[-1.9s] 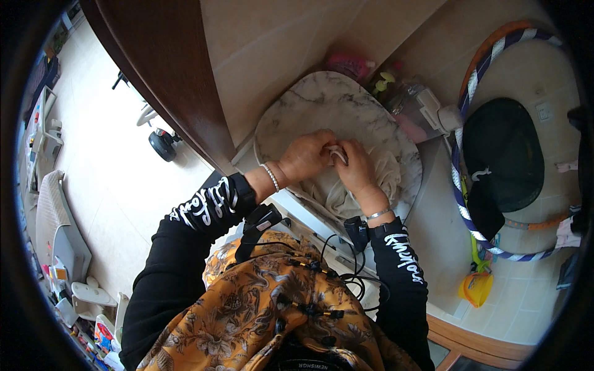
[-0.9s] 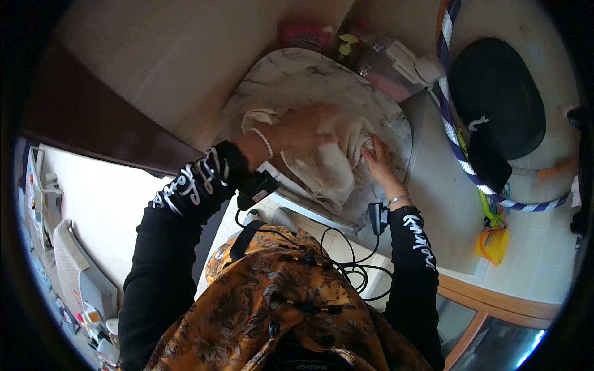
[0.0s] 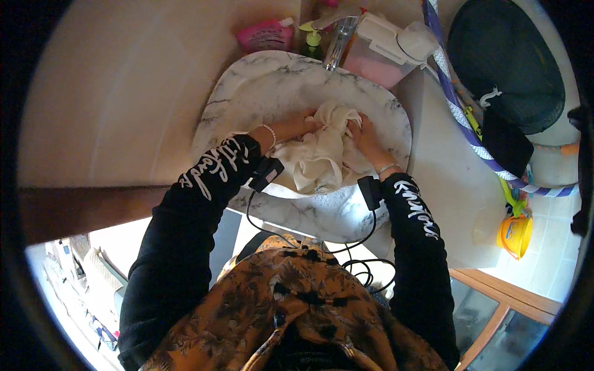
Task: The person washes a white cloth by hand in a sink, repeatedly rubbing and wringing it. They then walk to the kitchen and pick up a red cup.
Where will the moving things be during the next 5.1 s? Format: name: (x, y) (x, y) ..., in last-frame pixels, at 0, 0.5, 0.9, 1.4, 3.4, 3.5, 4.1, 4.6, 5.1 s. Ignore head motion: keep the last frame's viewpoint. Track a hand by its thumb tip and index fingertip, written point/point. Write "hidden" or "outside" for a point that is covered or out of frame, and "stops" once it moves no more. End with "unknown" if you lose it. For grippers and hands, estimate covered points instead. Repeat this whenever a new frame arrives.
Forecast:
white cloth garment: (323, 150) (311, 145) (317, 160) (313, 147) (312, 136) (311, 136) (315, 154) stops
left hand: (324, 126)/(325, 117) (292, 123)/(303, 71) (302, 190)/(311, 151) (313, 180)/(316, 141) (317, 178)/(311, 174) (317, 178)/(312, 174) (321, 125)/(310, 103) (302, 186)/(306, 167) (321, 131)/(316, 119)
right hand: (348, 122)/(354, 111) (355, 177)/(369, 142) (329, 192)/(344, 162) (332, 176)/(343, 148) (346, 161)/(353, 157) (347, 161)/(353, 157) (345, 127)/(358, 108) (331, 208)/(336, 183) (334, 141)/(340, 118)

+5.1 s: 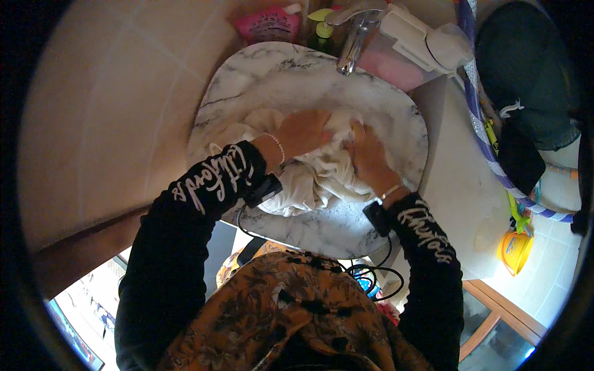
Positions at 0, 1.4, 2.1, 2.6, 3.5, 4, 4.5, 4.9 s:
white cloth garment: (320, 162) (327, 168) (322, 164) (325, 167) (326, 157) (335, 165) (325, 162) (322, 147)
left hand: (330, 134)/(324, 119) (334, 151)/(338, 125) (335, 143)/(340, 100) (325, 180)/(342, 147) (346, 128)/(344, 93) (330, 187)/(351, 156) (351, 129)/(347, 116) (320, 103)/(323, 91)
right hand: (344, 146)/(351, 120) (344, 167)/(358, 137) (359, 158)/(366, 127) (340, 192)/(349, 161) (369, 135)/(370, 116) (344, 200)/(350, 170) (358, 141)/(369, 121) (365, 152)/(371, 128)

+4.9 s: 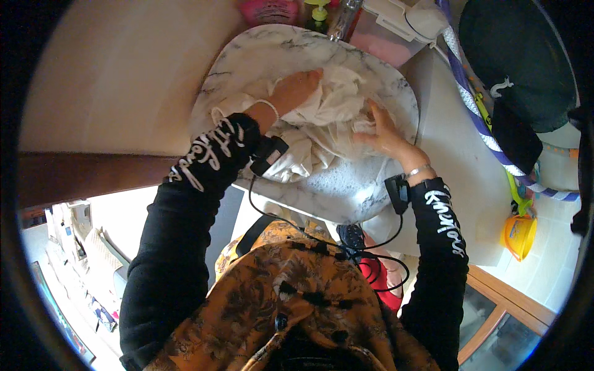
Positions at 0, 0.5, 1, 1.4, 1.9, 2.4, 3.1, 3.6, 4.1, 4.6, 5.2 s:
white cloth garment: (317, 121) (311, 101) (310, 136) (321, 136) (314, 129) (308, 121) (303, 129) (311, 127) (311, 123) (303, 124) (308, 138)
left hand: (316, 80)/(318, 70) (256, 31)/(266, 32) (291, 138)/(298, 120) (324, 135)/(327, 113) (285, 93)/(279, 73) (283, 81)/(284, 64) (271, 149)/(289, 132) (307, 135)/(316, 114) (290, 97)/(292, 83) (281, 98)/(284, 82) (300, 152)/(300, 125)
right hand: (359, 124)/(363, 103) (440, 104)/(424, 94) (354, 157)/(365, 135) (342, 150)/(350, 131) (372, 116)/(384, 101) (362, 98)/(365, 86) (336, 156)/(343, 133) (327, 127)/(335, 120) (348, 95)/(357, 92) (354, 115)/(361, 95) (324, 162)/(331, 138)

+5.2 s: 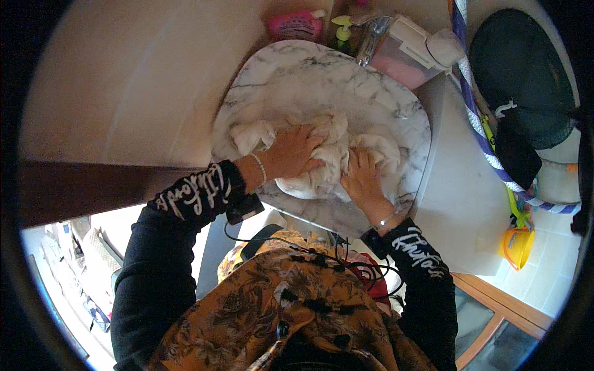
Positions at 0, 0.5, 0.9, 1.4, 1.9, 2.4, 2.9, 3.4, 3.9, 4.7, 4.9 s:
white cloth garment: (327, 155) (326, 153) (325, 147) (326, 150) (337, 142) (333, 157) (322, 159) (323, 161) (330, 165) (329, 148) (335, 134)
left hand: (318, 168)/(319, 141) (333, 125)/(329, 110) (331, 105)/(326, 91) (306, 187)/(322, 139) (334, 160)/(339, 125) (320, 157)/(331, 139) (268, 124)/(281, 116) (258, 125)/(261, 117) (268, 164)/(266, 149) (273, 106)/(276, 86) (263, 67)/(267, 38)
right hand: (341, 178)/(348, 155) (348, 134)/(349, 124) (363, 113)/(365, 106) (338, 200)/(341, 166) (341, 169)/(350, 153) (349, 127)/(347, 118) (359, 185)/(366, 175) (398, 202)/(409, 195) (390, 208)/(398, 205) (407, 170)/(406, 150) (450, 141)/(446, 127)

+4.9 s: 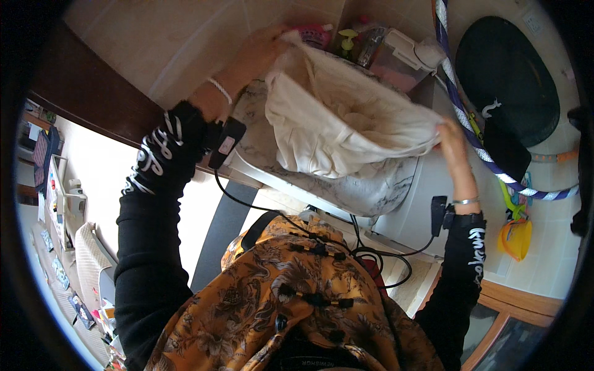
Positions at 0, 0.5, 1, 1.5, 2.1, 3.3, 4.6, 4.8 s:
white cloth garment: (342, 116) (356, 110) (354, 106) (356, 89) (358, 70) (341, 116) (348, 81) (334, 75)
left hand: (287, 58)/(293, 36) (389, 41)/(386, 36) (356, 69)/(358, 52) unknown
right hand: (438, 125)/(434, 116) (420, 40)/(403, 31) (430, 64)/(408, 43) (378, 134)/(400, 107) (326, 126)/(368, 87) (396, 84)/(407, 60) (385, 144)/(396, 126) (380, 155)/(397, 139)

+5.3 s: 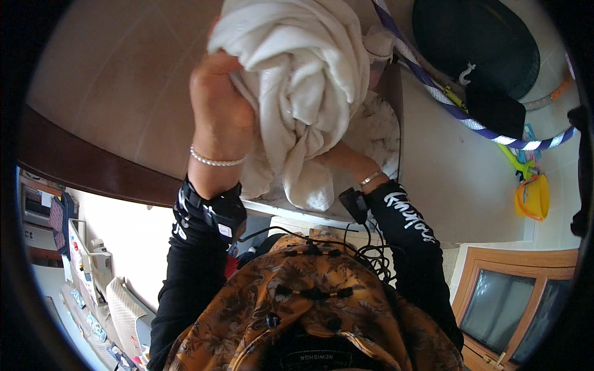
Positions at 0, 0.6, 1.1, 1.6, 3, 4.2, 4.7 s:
white cloth garment: (297, 88) (308, 81) (310, 109) (289, 128) (308, 66) stops
left hand: (242, 47)/(246, 2) (264, 59)/(275, 41) (274, 146)/(292, 142) (278, 157)/(283, 144) (292, 77)/(303, 80) (298, 78)/(297, 74) (292, 95)/(298, 92)
right hand: (304, 163)/(302, 125) (344, 110)/(335, 105) (351, 124)/(340, 116) (336, 133)/(327, 126) (336, 52)/(348, 53) (342, 61)/(354, 39) (353, 73)/(363, 60)

